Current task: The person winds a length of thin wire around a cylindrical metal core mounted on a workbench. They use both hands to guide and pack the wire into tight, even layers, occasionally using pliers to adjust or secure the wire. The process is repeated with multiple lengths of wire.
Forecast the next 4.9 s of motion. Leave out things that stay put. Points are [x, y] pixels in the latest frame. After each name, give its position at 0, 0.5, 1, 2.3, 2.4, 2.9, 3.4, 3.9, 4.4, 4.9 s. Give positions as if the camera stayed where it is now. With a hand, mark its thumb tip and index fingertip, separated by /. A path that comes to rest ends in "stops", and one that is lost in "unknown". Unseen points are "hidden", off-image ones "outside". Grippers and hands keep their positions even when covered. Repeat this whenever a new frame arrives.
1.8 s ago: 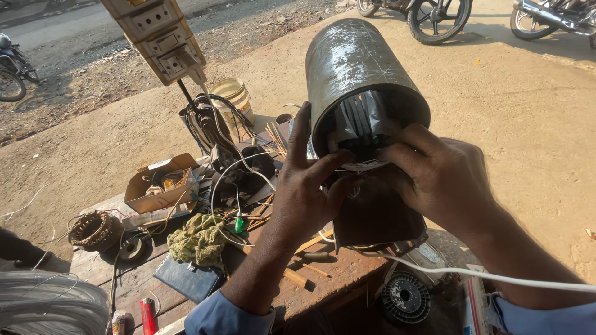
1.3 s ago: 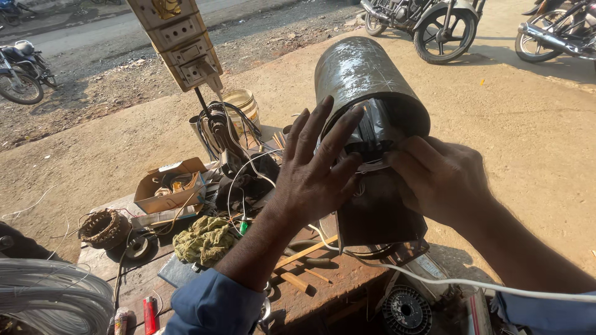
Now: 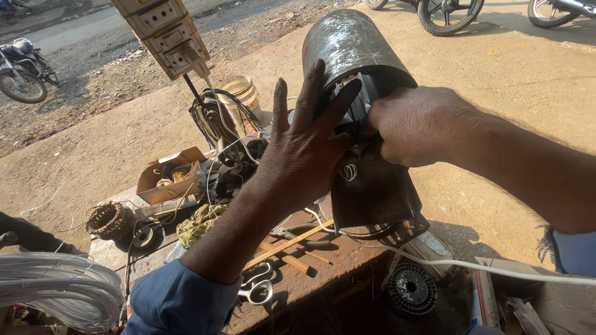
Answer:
metal pliers: [304, 237] [304, 237] [304, 237] [304, 237] [304, 237] [304, 237] [304, 237] [313, 246] [362, 267] [447, 275]
white wire coil winding: [363, 140] [359, 151] [356, 145] [347, 144] [352, 143] [375, 138] stops
left hand: [347, 163]/[344, 155] [349, 167]/[344, 151] [347, 167]/[353, 135] [289, 150]/[287, 149] [252, 139]/[251, 135] [245, 155]/[235, 148] [288, 251]/[283, 243] [270, 240]/[263, 238] [194, 224]/[190, 217] [324, 155]/[318, 101]
right hand: [395, 151]/[390, 133] [373, 145]/[378, 152] [373, 155]/[362, 136] [366, 165]/[361, 128] [373, 161]/[376, 126] [443, 177]/[451, 174] [315, 249]/[319, 236] [321, 242]/[335, 239] [380, 290]/[388, 277] [449, 281]/[436, 267]

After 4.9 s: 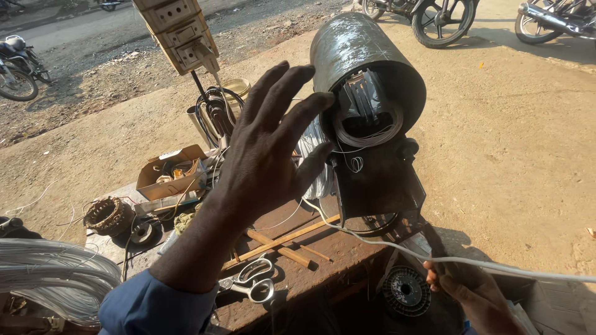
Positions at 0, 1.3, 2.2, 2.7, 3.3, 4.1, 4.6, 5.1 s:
metal pliers: [445, 268] [451, 109] [470, 146] [469, 149] [479, 152] [542, 218] [394, 270] [404, 258]
white insulation paper sheet: [382, 96] hidden [396, 130] [396, 131] [401, 130] [419, 166] [333, 242] [309, 227]
left hand: [332, 148]/[330, 94] [393, 150]/[412, 46] [371, 153]/[422, 46] [371, 152]/[417, 51] [370, 145]/[411, 53] [369, 142]/[421, 52] [404, 154]/[416, 58] [407, 152]/[415, 60]
right hand: [445, 278]/[432, 265] [479, 126]/[500, 121] [481, 201]/[502, 175] [487, 201]/[505, 176] [483, 199]/[498, 178] [509, 234]/[525, 223] [403, 289]/[420, 292] [339, 230]/[350, 225]

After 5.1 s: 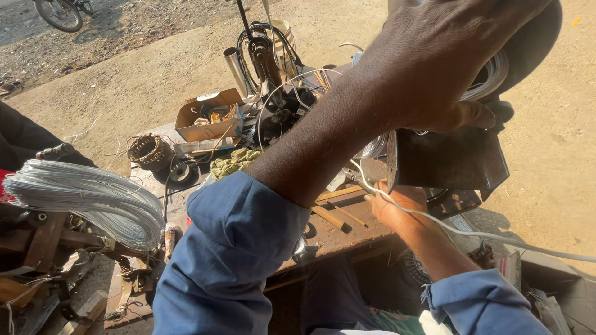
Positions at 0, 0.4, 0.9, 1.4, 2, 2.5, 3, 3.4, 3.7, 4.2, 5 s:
metal pliers: [455, 239] [470, 231] [580, 217] [551, 62] [529, 35] [518, 62] [552, 110] outside [468, 281] [371, 224] [340, 175]
white insulation paper sheet: [348, 189] [326, 172] stops
white insulation paper sheet: hidden hidden hidden hidden hidden [491, 66] [472, 95] [580, 114] [432, 223] [341, 182] [313, 169]
left hand: [490, 118]/outside [507, 70]/outside [478, 58]/outside [469, 40]/outside [443, 100]/outside [443, 119]/outside [458, 74]/outside [444, 77]/outside [319, 139]/[304, 62] [317, 213]/[314, 203] [337, 200]/[331, 178]
right hand: [377, 196]/[389, 192] [469, 241]/[462, 234] [550, 249]/[546, 236] outside outside [588, 46]/[569, 16] outside [592, 222]/outside [457, 291]/[467, 304] [373, 233]/[384, 249] [367, 191]/[366, 180]

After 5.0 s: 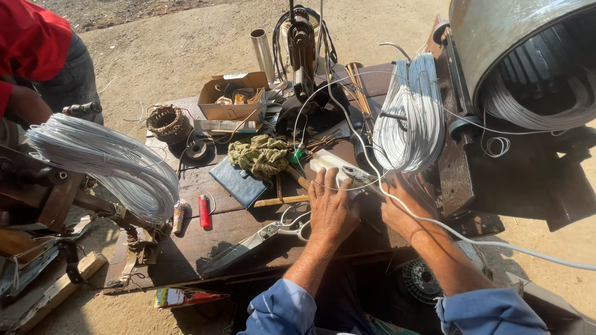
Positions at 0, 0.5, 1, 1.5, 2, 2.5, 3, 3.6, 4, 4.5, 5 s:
metal pliers: [367, 180] [376, 178] [397, 182] stops
large steel scissors: [272, 231] [284, 230] [276, 217] [274, 216] [276, 227] [312, 189] [324, 187] [363, 191] stops
long flat wooden stick: [298, 199] [298, 199] [298, 199] [298, 199] [330, 190] [357, 177] [460, 194] stops
white wire coil winding: [540, 116] [540, 116] [540, 116] [540, 116] [540, 116] [540, 116] [540, 116] [515, 118] [503, 123] [483, 125] [485, 126]
left hand: [353, 203]/[351, 179] [355, 207]/[359, 191] [356, 218]/[359, 180] [283, 229]/[261, 204] [269, 247]/[263, 232] [307, 206]/[298, 192] [316, 192]/[309, 184] [496, 140]/[527, 93] [488, 129]/[501, 108] [479, 129]/[484, 110] [473, 133]/[489, 110]
right hand: [386, 199]/[386, 187] [384, 201]/[387, 174] [327, 290]/[332, 285] [351, 242]/[356, 240] [339, 208]/[346, 179] [373, 207]/[381, 181] [515, 217]/[524, 216] [546, 140]/[547, 105] [515, 138]/[533, 114] [530, 138]/[524, 121] [533, 147]/[535, 119]

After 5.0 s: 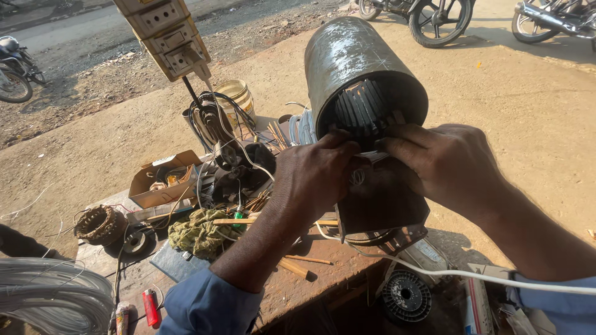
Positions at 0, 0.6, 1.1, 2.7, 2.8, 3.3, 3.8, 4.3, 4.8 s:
long flat wooden stick: [251, 221] [251, 221] [251, 221] [251, 221] [251, 221] [271, 232] [270, 251] [304, 217] [300, 220]
crumpled green rag: [200, 233] [200, 233] [200, 233] [200, 233] [200, 233] [200, 233] [188, 239] [185, 244] [185, 244]
blue notebook: [177, 263] [177, 263] [177, 263] [177, 263] [177, 263] [177, 263] [153, 262] [169, 276] [169, 276]
white wire coil winding: [371, 155] [366, 153] [363, 156] [377, 142] stops
left hand: [353, 167]/[356, 148] [356, 155]/[363, 128] [347, 161]/[353, 120] [234, 245]/[220, 238] [239, 258]/[224, 251] [257, 243]/[243, 229] [202, 273]/[200, 257] [246, 209]/[246, 201] [237, 208]/[238, 204]
right hand: [397, 167]/[387, 147] [381, 169]/[382, 145] [378, 168]/[377, 150] [433, 225]/[442, 209] [430, 239]/[438, 226] [336, 245]/[331, 223] [333, 245]/[323, 237] [349, 238]/[343, 218] [344, 254]/[347, 239]

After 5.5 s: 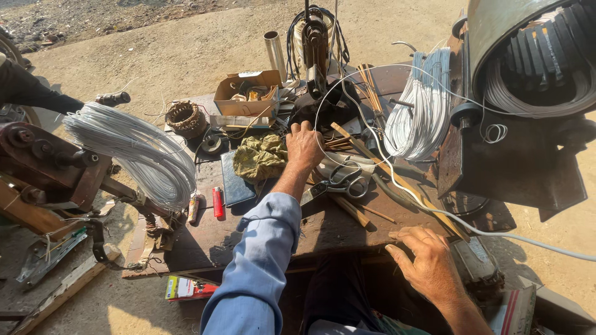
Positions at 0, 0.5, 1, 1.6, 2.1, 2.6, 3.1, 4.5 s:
thin wooden wedge strip: hidden hidden [321, 150] [374, 197] [524, 236] outside outside hidden
white wire coil winding: [540, 104] [540, 104] [540, 104] [540, 104] [540, 104] [534, 98] [523, 107] [522, 103]
left hand: [321, 147]/[320, 141] [314, 149]/[316, 143] [314, 154]/[310, 153] [348, 199]/[350, 197] [422, 233]/[424, 215] [546, 192]/outside [523, 192]/[567, 144] [546, 180]/[581, 129]
right hand: [389, 251]/[393, 239] [395, 257]/[400, 245] [396, 255]/[399, 243] [390, 229]/[396, 211] [592, 255]/[583, 242] outside outside outside

